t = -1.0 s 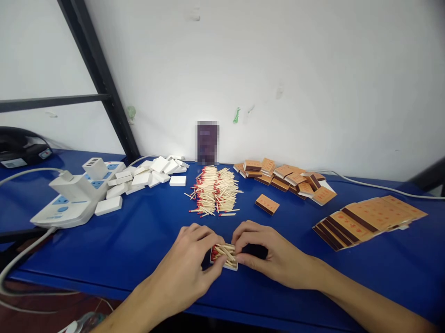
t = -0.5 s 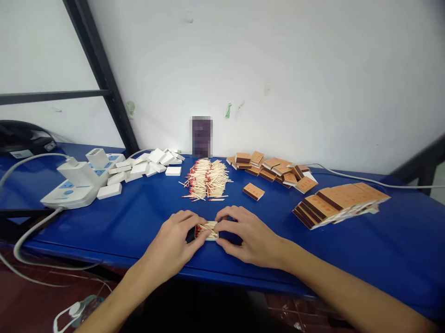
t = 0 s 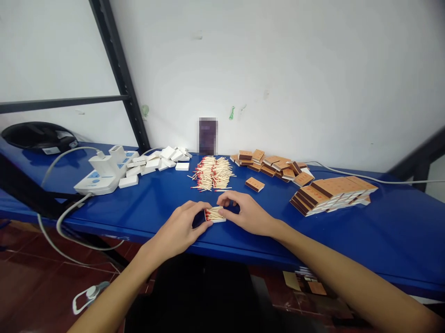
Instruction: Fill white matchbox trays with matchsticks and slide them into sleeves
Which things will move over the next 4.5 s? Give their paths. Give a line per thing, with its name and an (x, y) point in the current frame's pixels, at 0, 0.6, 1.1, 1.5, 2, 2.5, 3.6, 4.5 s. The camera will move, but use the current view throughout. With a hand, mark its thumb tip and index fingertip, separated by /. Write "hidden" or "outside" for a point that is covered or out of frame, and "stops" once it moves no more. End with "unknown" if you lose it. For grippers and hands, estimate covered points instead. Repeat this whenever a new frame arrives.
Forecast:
left hand: (212, 221)/(214, 210) (212, 223)/(211, 219) (212, 223)/(213, 213) (207, 213)/(211, 206) (202, 191)/(205, 188) (210, 186)/(209, 188) (222, 210)/(221, 208) (207, 225)/(212, 208)
right hand: (221, 209)/(219, 208) (218, 211)/(217, 209) (219, 214)/(217, 216) (231, 192)/(228, 192) (228, 195)/(229, 199) (227, 209)/(228, 214) (233, 188)/(233, 192) (249, 186)/(250, 182)

